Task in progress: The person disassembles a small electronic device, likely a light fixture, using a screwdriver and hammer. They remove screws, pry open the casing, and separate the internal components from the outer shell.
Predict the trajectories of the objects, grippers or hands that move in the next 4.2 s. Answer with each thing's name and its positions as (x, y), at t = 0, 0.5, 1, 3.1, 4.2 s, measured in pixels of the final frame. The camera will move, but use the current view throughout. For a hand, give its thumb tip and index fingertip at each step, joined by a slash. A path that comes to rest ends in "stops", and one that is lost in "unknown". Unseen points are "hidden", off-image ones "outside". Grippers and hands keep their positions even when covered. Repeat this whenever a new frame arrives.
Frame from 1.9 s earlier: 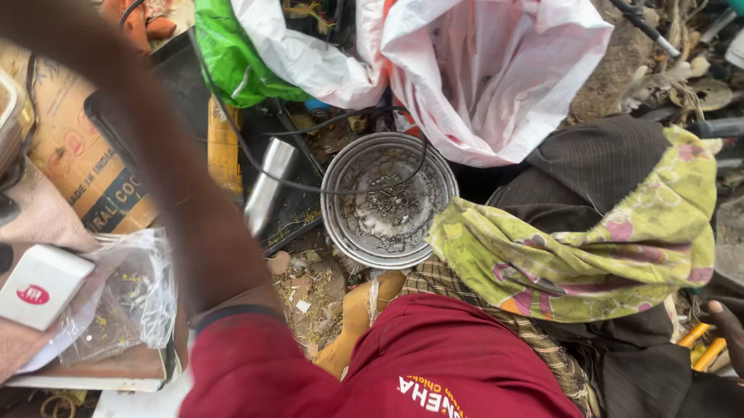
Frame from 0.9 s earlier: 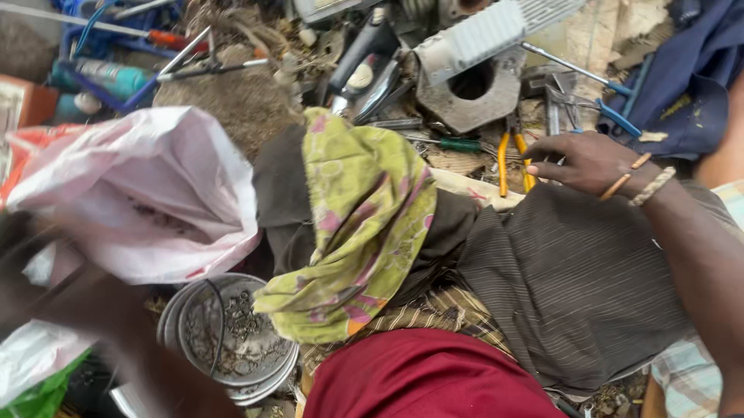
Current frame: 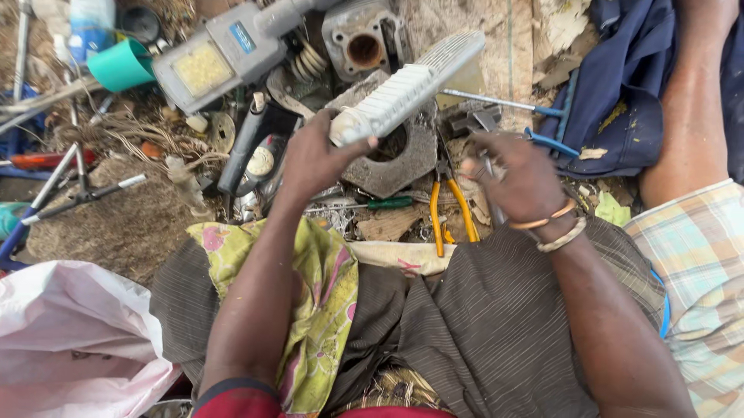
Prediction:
long LED light fixture with clear cover and ribbed back: (407, 88) (483, 135) (426, 133) (408, 88) (550, 150)
left hand: (371, 145)/(338, 116) (360, 129)/(390, 162) (289, 93)/(329, 123) (371, 140)/(357, 116) (449, 75)/(444, 44)
right hand: (465, 170)/(477, 139) (585, 96)/(584, 78) (544, 107)/(529, 112) unknown

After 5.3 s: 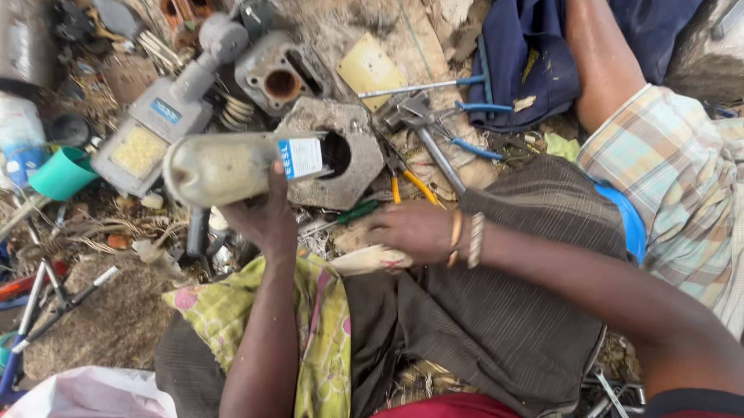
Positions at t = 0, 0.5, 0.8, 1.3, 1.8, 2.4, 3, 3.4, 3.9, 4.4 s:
long LED light fixture with clear cover and ribbed back: (250, 165) (257, 154) (250, 151) (258, 152) (260, 155) (256, 156) (257, 156) (260, 155) (252, 155) (249, 153)
green-handled screwdriver: (341, 218) (341, 218) (341, 218) (346, 222) (310, 166) (296, 162) (309, 145) (322, 146) (309, 151) (306, 145)
left hand: (281, 165)/(221, 163) (233, 156)/(188, 150) (202, 149)/(167, 139) (229, 140)/(184, 121) (259, 141)/(217, 118) (261, 137)/(222, 118) (258, 136)/(223, 111) (264, 144)/(220, 110) (250, 154)/(209, 118) (246, 151)/(207, 117)
right hand: (395, 250)/(371, 238) (412, 197)/(409, 190) (371, 225)/(363, 213) (386, 231)/(361, 212) (348, 185)/(346, 152) (336, 176)/(333, 141) (352, 147)/(356, 133) (357, 155)/(364, 128) (350, 170)/(339, 138) (335, 148)/(340, 136)

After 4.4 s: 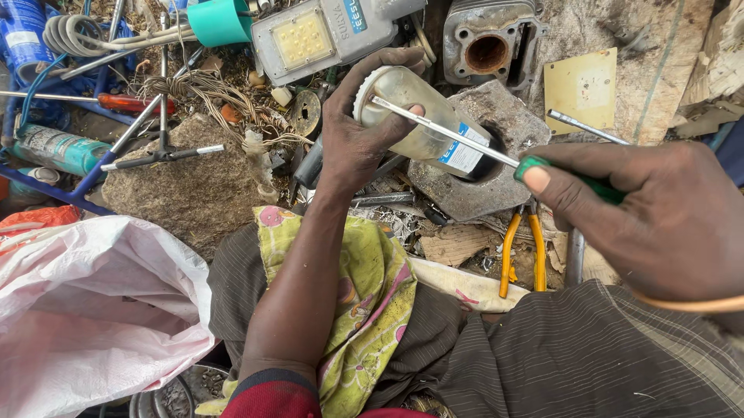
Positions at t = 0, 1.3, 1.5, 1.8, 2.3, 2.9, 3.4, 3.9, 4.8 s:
long LED light fixture with clear cover and ribbed back: (423, 121) (419, 122) (421, 118) (422, 118) (413, 120) (405, 122) (421, 125) stops
green-handled screwdriver: (502, 158) (472, 143) (480, 144) (477, 144) (474, 123) (542, 206) (538, 190) (521, 174) (518, 144)
left hand: (423, 118)/(407, 55) (352, 27)/(405, 55) (405, 17)/(425, 71) (414, 27)/(426, 72) (402, 31)/(419, 75) (371, 74)/(407, 68) (410, 91)/(397, 57) (399, 114)/(393, 80) (400, 129)/(396, 85)
right hand: (535, 184)/(535, 164) (521, 179)/(511, 149) (532, 178)/(525, 160) (534, 182)/(523, 157) (564, 205)/(536, 145) (561, 241)/(568, 211) (544, 225)/(555, 202) (526, 214)/(537, 187) (556, 204)/(533, 161)

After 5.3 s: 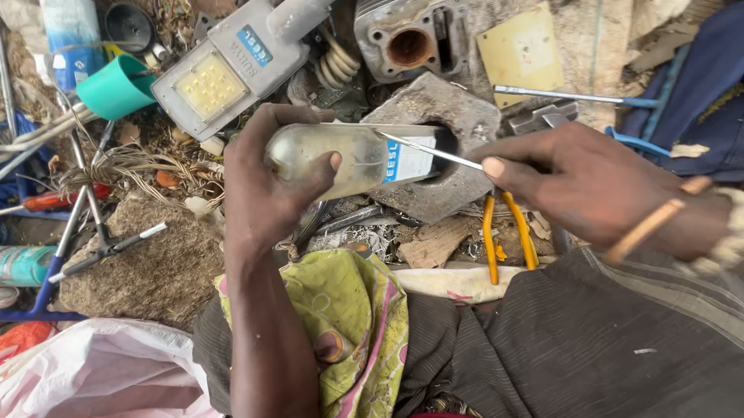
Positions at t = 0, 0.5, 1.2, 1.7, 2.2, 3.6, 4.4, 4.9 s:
long LED light fixture with clear cover and ribbed back: (352, 157) (355, 160) (421, 214) (437, 152) (438, 153) (428, 117) (438, 111) (446, 123)
green-handled screwdriver: (456, 159) (551, 126) (638, 217) stops
metal-handled hammer: (541, 121) (541, 121) (541, 121) (541, 121) (550, 160) (531, 123) outside outside
left hand: (336, 160)/(316, 121) (344, 167)/(314, 118) (378, 226)/(426, 180) (398, 190)/(384, 130) (396, 202)/(408, 116) (391, 145)/(392, 129) (394, 136)/(395, 121) (400, 145)/(402, 121)
right hand: (497, 175)/(493, 164) (569, 176)/(570, 141) (451, 258)/(433, 168) (536, 163)/(566, 166) (540, 183)/(563, 151) (524, 157)/(528, 143) (634, 240)/(618, 206) (623, 218)/(607, 201)

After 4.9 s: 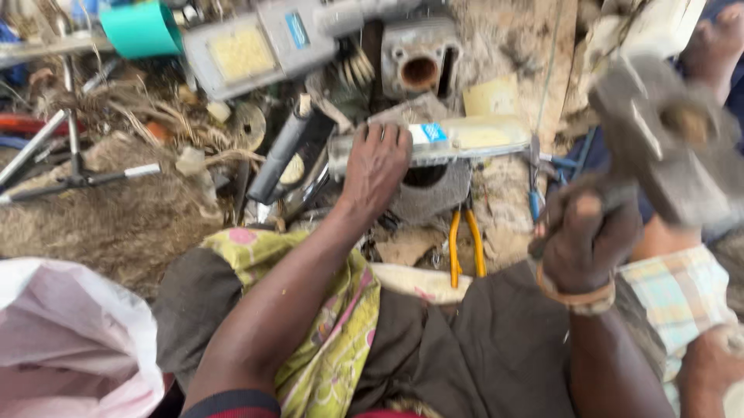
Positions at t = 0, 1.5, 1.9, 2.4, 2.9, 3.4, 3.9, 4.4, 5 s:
long LED light fixture with clear cover and ribbed back: (432, 142) (425, 131) (420, 123) (423, 134) (423, 135) (420, 133) (429, 131) (422, 129) (484, 153)
metal-handled hammer: (657, 151) (680, 154) (528, 138) (525, 160) (615, 133) (654, 154) (681, 156) (539, 144) (508, 179)
left hand: (390, 153)/(397, 132) (392, 159)/(393, 126) (393, 155)/(388, 117) (411, 175)/(387, 134) (394, 159)/(388, 142) (391, 152)/(386, 140) (398, 152)/(393, 141) (395, 160)/(386, 137) (422, 207)/(433, 158)
right hand: (579, 204)/(563, 199) (588, 211)/(572, 199) (511, 183)/(505, 187) (511, 194)/(503, 209) (560, 197)/(539, 195) (567, 212)/(554, 213) (592, 210)/(582, 206) (518, 183)/(516, 200) (570, 151)/(583, 112)

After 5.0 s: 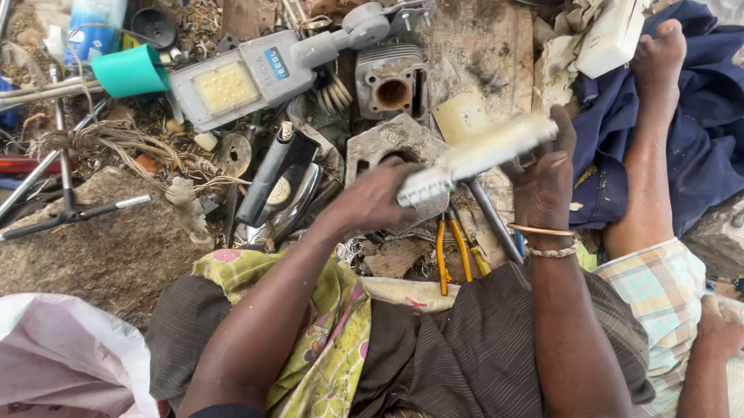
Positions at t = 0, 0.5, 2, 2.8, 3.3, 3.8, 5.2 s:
long LED light fixture with clear cover and ribbed back: (459, 165) (469, 189) (454, 201) (433, 274) (414, 256) (407, 255) (383, 166)
green-handled screwdriver: (543, 235) (543, 235) (543, 235) (543, 235) (543, 235) (543, 235) (529, 223)
left hand: (406, 220)/(413, 173) (432, 259)/(434, 178) (415, 249)/(424, 175) (393, 298)/(428, 245) (379, 265)/(420, 220) (373, 274)/(410, 220) (373, 214)/(367, 140)
right hand: (535, 157)/(544, 121) (520, 140)/(537, 134) (470, 195)/(495, 162) (468, 316)/(464, 252) (437, 298)/(453, 229) (435, 299)/(448, 234) (527, 236)/(531, 228)

